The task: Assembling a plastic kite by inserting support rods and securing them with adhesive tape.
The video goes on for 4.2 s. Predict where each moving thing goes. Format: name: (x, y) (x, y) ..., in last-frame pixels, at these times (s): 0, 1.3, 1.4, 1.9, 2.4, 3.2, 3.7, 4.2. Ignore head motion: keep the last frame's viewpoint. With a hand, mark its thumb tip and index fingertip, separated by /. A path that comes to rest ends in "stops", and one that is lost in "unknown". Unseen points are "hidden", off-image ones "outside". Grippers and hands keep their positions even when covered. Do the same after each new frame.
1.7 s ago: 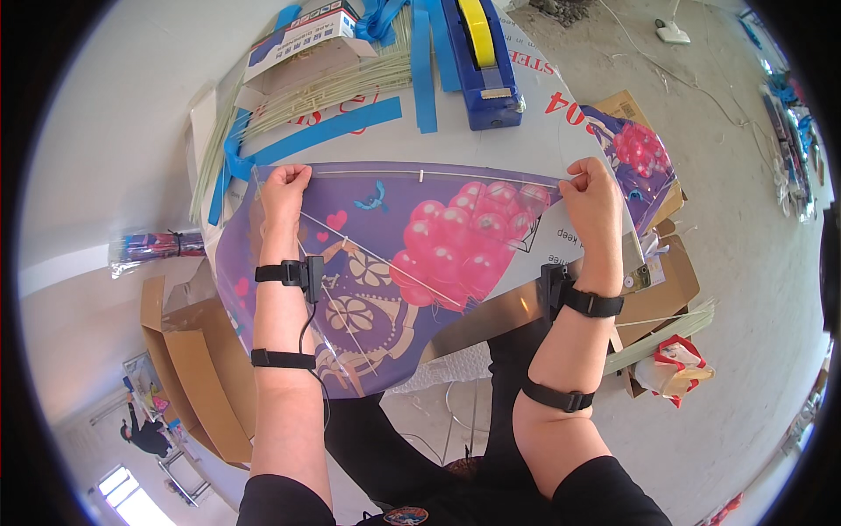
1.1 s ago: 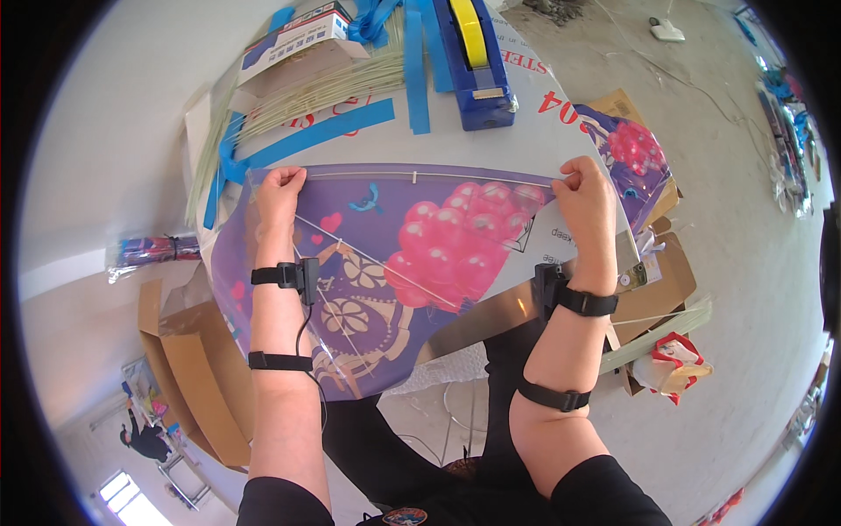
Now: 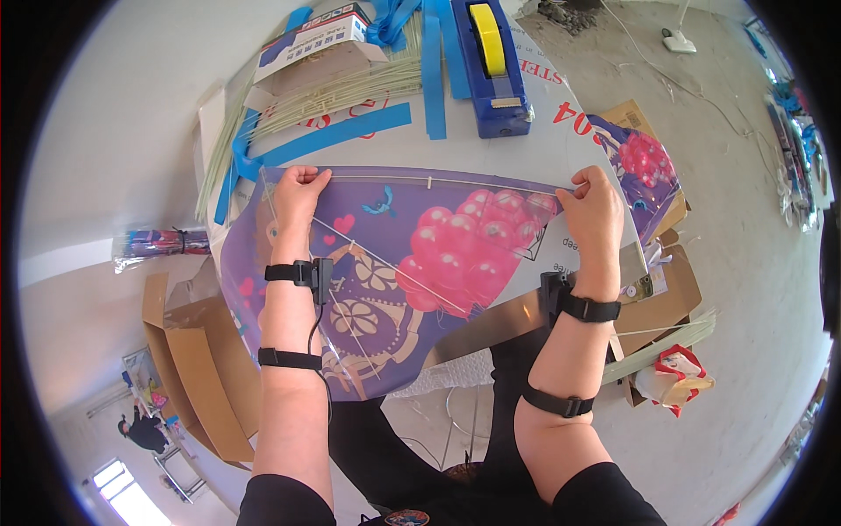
purple princess-print plastic kite: (368, 274) (333, 265) (331, 270) stops
left hand: (329, 171)/(314, 171) (378, 266)/(352, 242) (393, 283)/(363, 256) (406, 278)/(375, 250) stops
right hand: (561, 196)/(579, 186) (572, 181)/(593, 183) (576, 175)/(594, 179) (481, 170)/(472, 155) (468, 194)/(450, 178) (606, 215)/(591, 197) (455, 196)/(439, 178) (421, 193)/(405, 177)

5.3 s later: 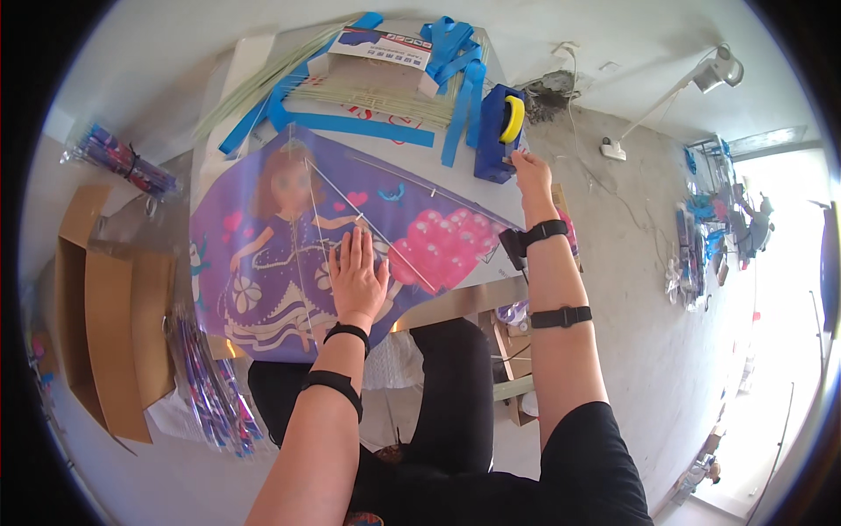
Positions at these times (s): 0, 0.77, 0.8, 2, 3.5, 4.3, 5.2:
piece of clear tape: (510, 154) (508, 162) (506, 163) (445, 190) stops
right hand: (509, 155)/(509, 160) (507, 163)/(503, 168) (505, 164)/(501, 169) (445, 194)/(445, 189) (443, 194)/(455, 191) (438, 196)/(453, 198) (433, 198)/(452, 201)

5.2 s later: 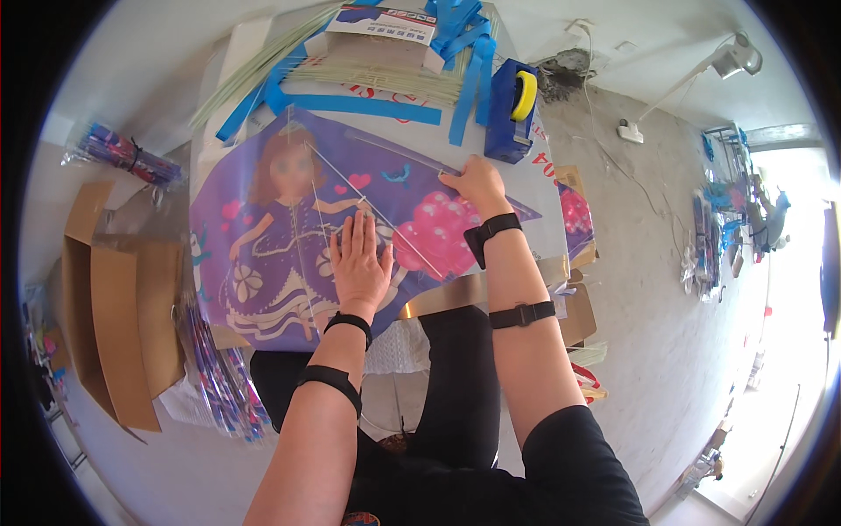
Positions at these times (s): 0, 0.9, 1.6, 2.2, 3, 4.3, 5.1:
piece of clear tape: hidden (525, 135) (505, 174) (437, 170) stops
right hand: (442, 180)/(462, 183) (525, 130)/(527, 134) (500, 169)/(503, 174) (439, 167)/(435, 169) (435, 166)/(443, 163) (442, 169)/(450, 163) (434, 170)/(460, 157)

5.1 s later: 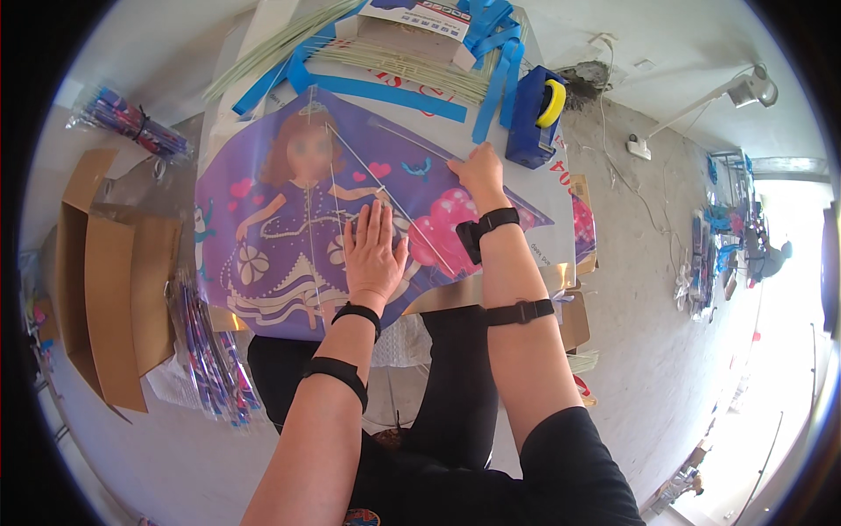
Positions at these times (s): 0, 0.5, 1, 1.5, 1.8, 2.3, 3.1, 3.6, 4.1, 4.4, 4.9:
purple princess-print plastic kite: (328, 210) (328, 210) (328, 210) (324, 234) (315, 242) (315, 242) (315, 242) (315, 242) (325, 226) (322, 219) (337, 220)
thin kite rod with white clip: (456, 163) (456, 163) (456, 163) (446, 181) (445, 193) (445, 193) (445, 193) (445, 193) (458, 188) (458, 179) (477, 177)
thin kite rod with white clip: (392, 200) (392, 200) (392, 200) (392, 200) (392, 200) (392, 200) (392, 200) (392, 200) (392, 200) (386, 194) (455, 212)
right hand: (449, 166)/(475, 155) (451, 158)/(468, 166) (433, 196)/(450, 178) (554, 337)/(557, 333) (560, 355)/(560, 354) (566, 381)/(567, 377) (585, 398)/(586, 393) (567, 371)/(569, 365) (447, 243)/(458, 229) (433, 242)/(445, 231) (496, 257)/(498, 245)

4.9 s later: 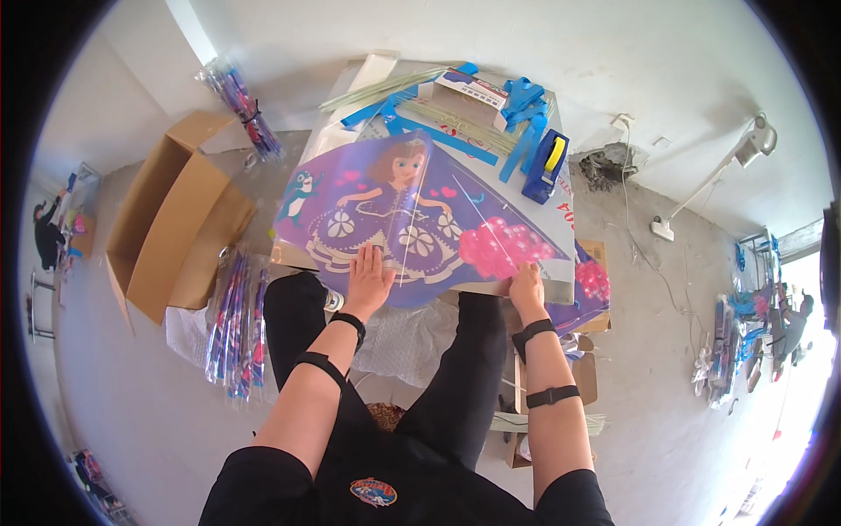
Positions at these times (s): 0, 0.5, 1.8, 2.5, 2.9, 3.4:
purple princess-print plastic kite: (401, 218) (411, 225) (411, 228) (435, 242) (453, 265) (448, 266)
thin kite rod with white clip: (506, 205) (519, 220) (510, 219) (530, 249) (539, 274) (547, 275)
thin kite rod with white clip: (486, 224) (437, 229) (386, 197) (420, 214) (430, 219) (445, 224)
right hand: (516, 276)/(519, 268) (476, 260)/(476, 256) (484, 272)/(503, 254) (504, 312)/(522, 293) (523, 348)/(538, 328) (445, 262)/(444, 265)

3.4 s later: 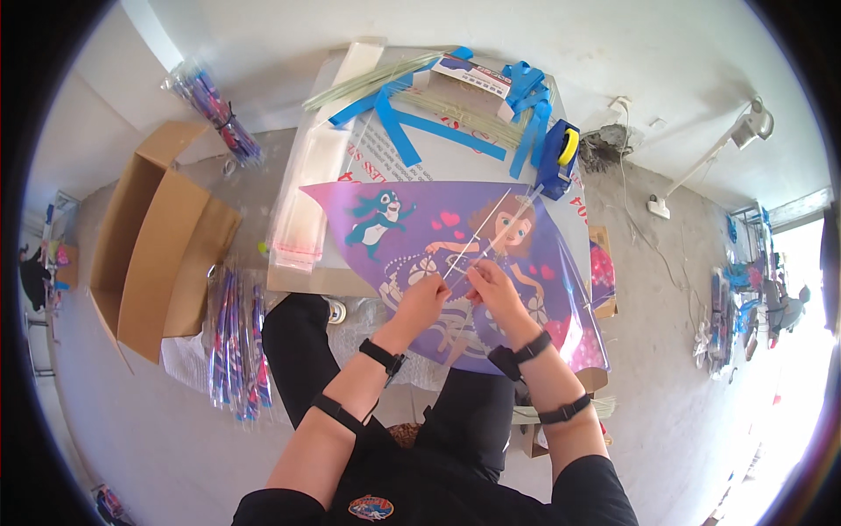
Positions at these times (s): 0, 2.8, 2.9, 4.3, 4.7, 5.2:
purple princess-print plastic kite: (476, 274) (475, 295) stops
thin kite rod with white clip: (476, 234) (434, 211) stops
left hand: (445, 291)/(438, 292) (388, 211)/(386, 206) (390, 212)/(388, 206) (440, 218)/(436, 209) stops
right hand: (473, 271)/(469, 272) (495, 225)/(500, 222) stops

